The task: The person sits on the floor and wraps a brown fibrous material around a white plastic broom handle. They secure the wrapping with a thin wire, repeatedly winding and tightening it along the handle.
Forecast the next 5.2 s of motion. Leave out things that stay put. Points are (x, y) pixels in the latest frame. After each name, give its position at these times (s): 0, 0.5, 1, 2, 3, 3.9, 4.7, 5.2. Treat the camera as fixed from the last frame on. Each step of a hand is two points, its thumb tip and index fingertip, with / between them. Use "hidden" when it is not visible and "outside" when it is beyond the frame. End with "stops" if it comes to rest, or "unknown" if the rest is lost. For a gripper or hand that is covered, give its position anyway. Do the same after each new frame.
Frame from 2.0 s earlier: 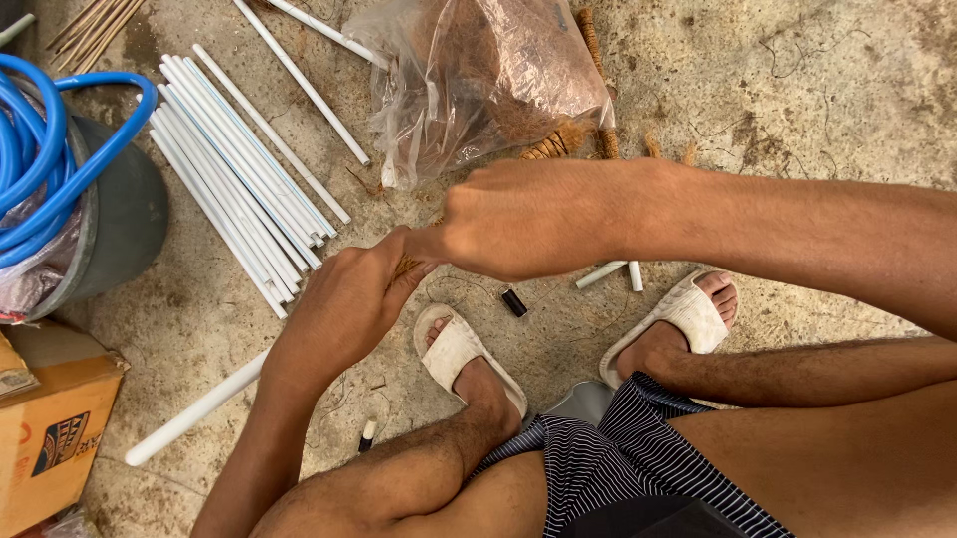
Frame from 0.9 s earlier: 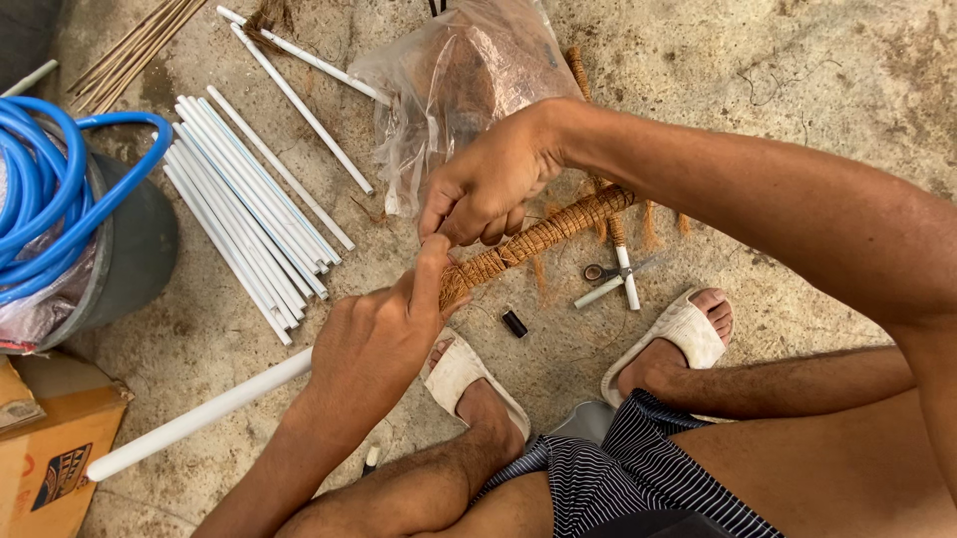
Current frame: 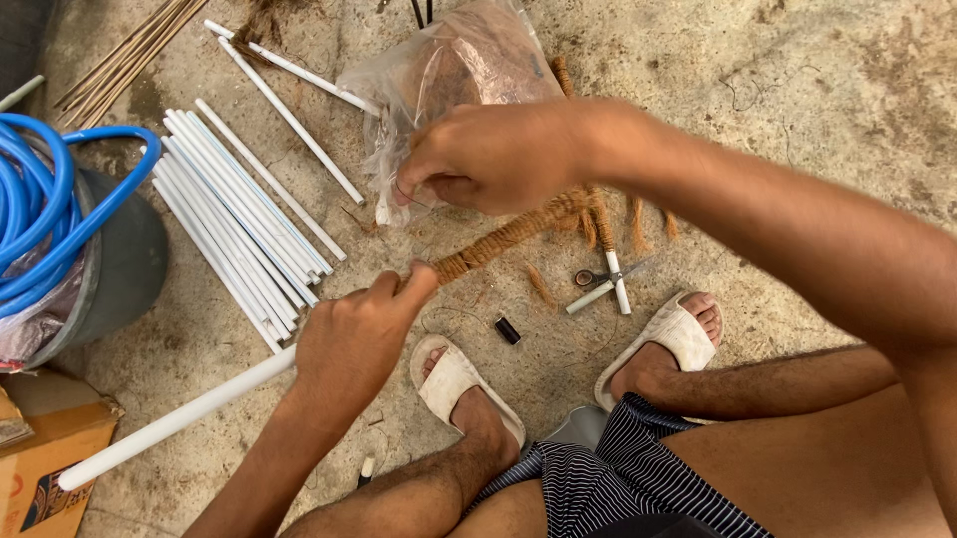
white pipe wrapped in brown fiber: (404, 288) (312, 307) (258, 293) (349, 266) (414, 276) (422, 304) (412, 497) (435, 408)
thin black wire: (413, 232) hidden hidden hidden hidden hidden (500, 418) (455, 344)
left hand: (402, 285)/(411, 276) (295, 326)/(317, 306) (318, 301)/(318, 293) (370, 247)/(366, 241) (455, 325)/(368, 217) (427, 348)/(416, 289) outside/(409, 482) (414, 452)/(433, 428)
right hand: (415, 198)/(405, 214) (494, 157)/(479, 156) (471, 164)/(429, 167) (367, 221)/(375, 253) (453, 239)/(478, 259) (460, 292)/(461, 281) (466, 484)/(476, 460) (548, 403)/(534, 370)

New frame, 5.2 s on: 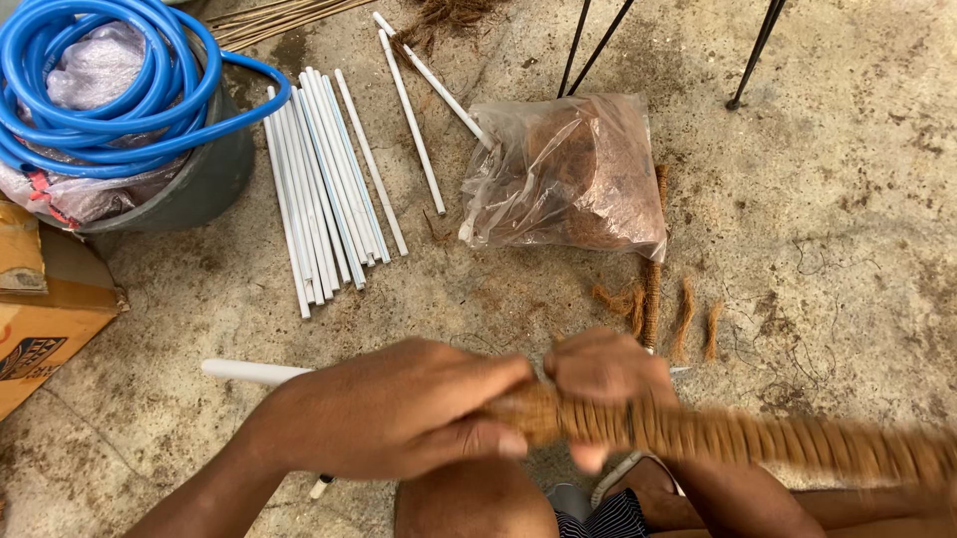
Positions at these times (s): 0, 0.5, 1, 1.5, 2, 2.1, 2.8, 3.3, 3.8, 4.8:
white pipe wrapped in brown fiber: (523, 414) (530, 309) (464, 251) (452, 284) (463, 330) (465, 327) (458, 346) (440, 336) (398, 310) (434, 270)
thin black wire: (569, 365) (538, 309) (515, 266) (560, 296) (559, 305) (561, 298) (536, 269) (512, 274) hidden hidden
left hand: (523, 442)/(519, 431) (533, 332)/(535, 334) (478, 269)/(467, 277) (458, 269)/(446, 273) (461, 326)/(452, 325) (457, 328)/(449, 322) (468, 344)/(446, 342) (447, 347)/(499, 310) (378, 318)/(442, 302) (427, 265)/(451, 250)
right hand: (619, 449)/(616, 415) (606, 312)/(561, 304) (529, 273)/(512, 301) (544, 313)/(528, 328) (588, 292)/(535, 287) (582, 293)/(530, 284) (534, 289)/(555, 316) (512, 315)/(510, 321) (549, 272)/(517, 283) (535, 217)/(525, 207)

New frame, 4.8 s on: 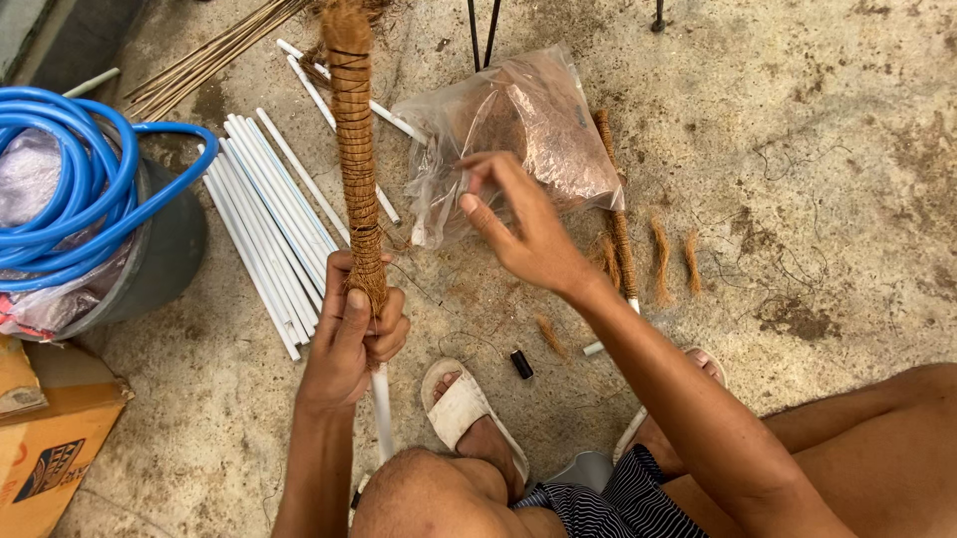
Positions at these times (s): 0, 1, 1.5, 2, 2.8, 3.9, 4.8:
white pipe wrapped in brown fiber: (368, 291) (386, 281) (404, 272) (431, 309) (441, 333) (437, 324) (433, 328)
thin black wire: hidden (440, 259) (436, 259) (431, 259) (462, 265) (453, 261) (455, 267)
left hand: (356, 289)/(383, 266) (389, 259)/(394, 252) (434, 264)/(419, 250) (458, 320)/(450, 297) (464, 343)/(450, 292) (454, 332)/(466, 287) (457, 336)/(455, 297)
right hand: (462, 208)/(459, 197) (485, 277)/(489, 305) (466, 295)/(469, 325) (437, 238)/(478, 271) (455, 218)/(474, 237) (437, 213)/(463, 237) (442, 217)/(460, 240)

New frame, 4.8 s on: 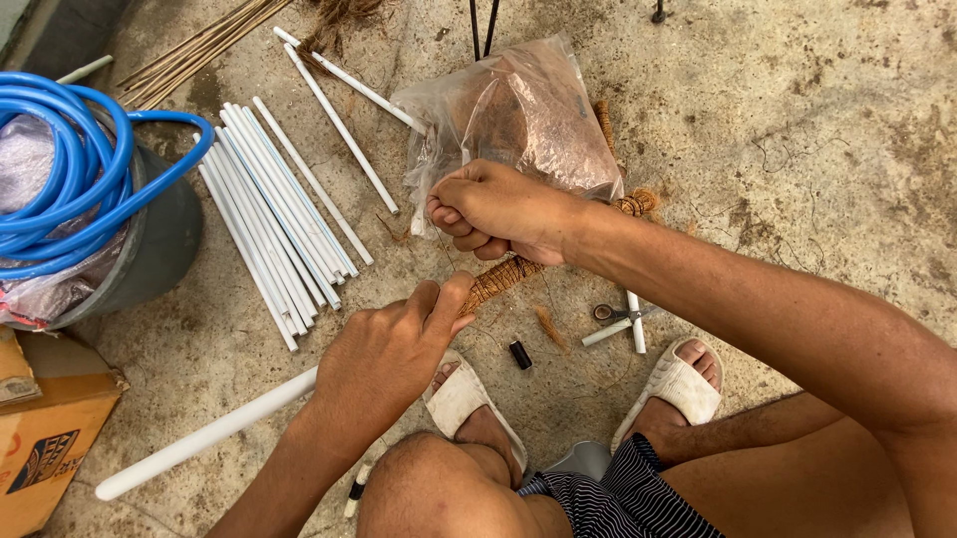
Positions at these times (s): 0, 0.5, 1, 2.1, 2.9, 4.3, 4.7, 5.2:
white pipe wrapped in brown fiber: (431, 314) (422, 314) (386, 316) (389, 298) (406, 293) (452, 272) (462, 275) (475, 284)
thin black wire: (452, 251) (450, 250) hidden hidden (433, 270) hidden hidden hidden
left hand: (454, 322)/(452, 282) (422, 318)/(451, 285) (374, 323)/(431, 291) (368, 287)/(395, 263) (396, 278)/(403, 269) (456, 278)/(464, 250) (480, 300)/(456, 239) (421, 294)/(433, 251)
right hand: (438, 201)/(457, 224) (437, 203)/(455, 222) (449, 227)/(433, 257) (450, 230)/(409, 240) (439, 265)/(439, 281) (481, 235)/(489, 285) (480, 243)/(500, 290) (515, 261)/(543, 303)

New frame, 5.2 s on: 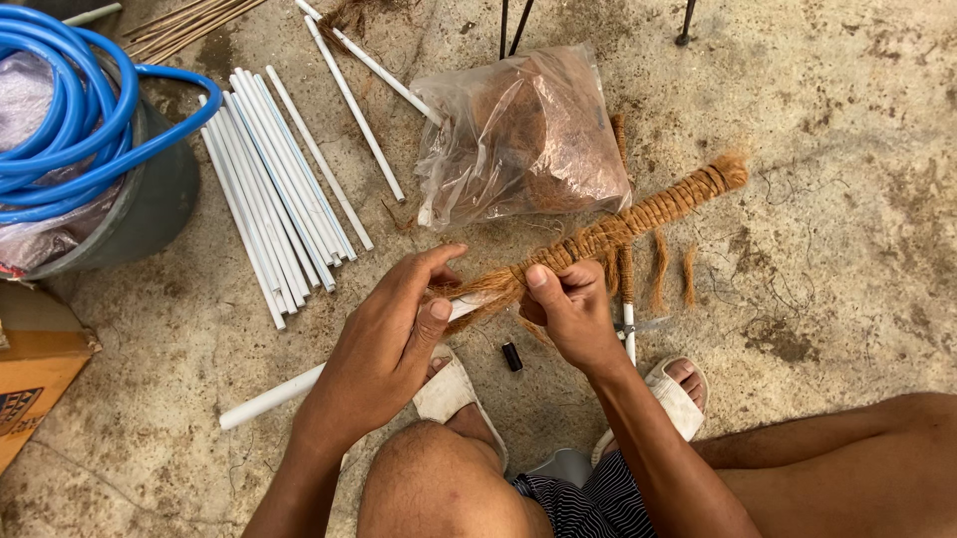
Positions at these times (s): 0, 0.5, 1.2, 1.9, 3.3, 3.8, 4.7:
white pipe wrapped in brown fiber: (493, 290) (581, 238) (691, 260) (693, 263) (772, 253) (784, 251) (788, 256)
slim tuft of brown fiber: (535, 329) (535, 329) (548, 305) hidden (414, 298) (470, 300) (567, 304)
small tuft of brown fiber: (612, 271) (612, 271) (612, 271) (612, 271) (612, 271) (598, 261) (575, 244)
left hand: (447, 299)/(458, 254) (349, 275)/(351, 231) (548, 327)/(554, 323) (492, 289)/(491, 288) (411, 309)/(417, 304) (588, 281)/(582, 248) (576, 264)/(566, 264)
right hand: (538, 271)/(559, 316) (647, 217)/(646, 272) (768, 262)/(742, 310) (773, 263)/(749, 310) (877, 262)/(840, 306) (907, 264)/(869, 313) (911, 270)/(871, 318)

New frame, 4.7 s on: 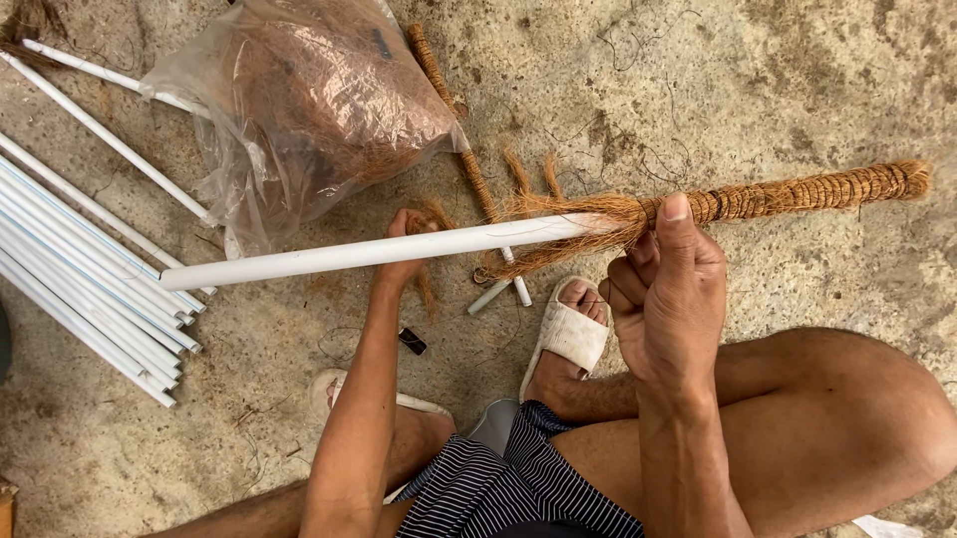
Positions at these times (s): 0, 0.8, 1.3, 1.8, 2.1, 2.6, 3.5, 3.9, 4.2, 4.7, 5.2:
white pipe wrapped in brown fiber: (561, 226) (548, 231) (539, 234) (531, 224) (555, 220) (534, 244) (502, 258) (501, 260) (487, 263) (466, 275) (474, 274)
curved tuft of brown fiber: (435, 211) (435, 211) (435, 211) (403, 197) (405, 337) (484, 419) (289, 509) (367, 384) (316, 367) (403, 395) (443, 425)
small tuft of brown fiber: (404, 224) (339, 250) (290, 269) (290, 269) (290, 269) (290, 269) (290, 269) (290, 269) hidden hidden hidden
left hand: (433, 227)/(424, 229) (338, 233)/(351, 221) (374, 237)/(361, 229) (425, 204)/(423, 209) (413, 347)/(420, 331) (457, 308)/(447, 291) (317, 358)/(297, 396) (383, 318)/(387, 322) (326, 346)/(314, 310) (402, 324)/(392, 298) (443, 347)/(424, 335)
right hand: (684, 211)/(662, 275) (671, 210)/(652, 269) (649, 215)/(638, 277) (646, 206)/(631, 271) (606, 213)/(599, 281) (554, 240)/(560, 303) (529, 243)/(545, 307) (508, 255)/(528, 314) (496, 256)/(523, 313) (475, 268)/(503, 319) (480, 263)/(495, 306)

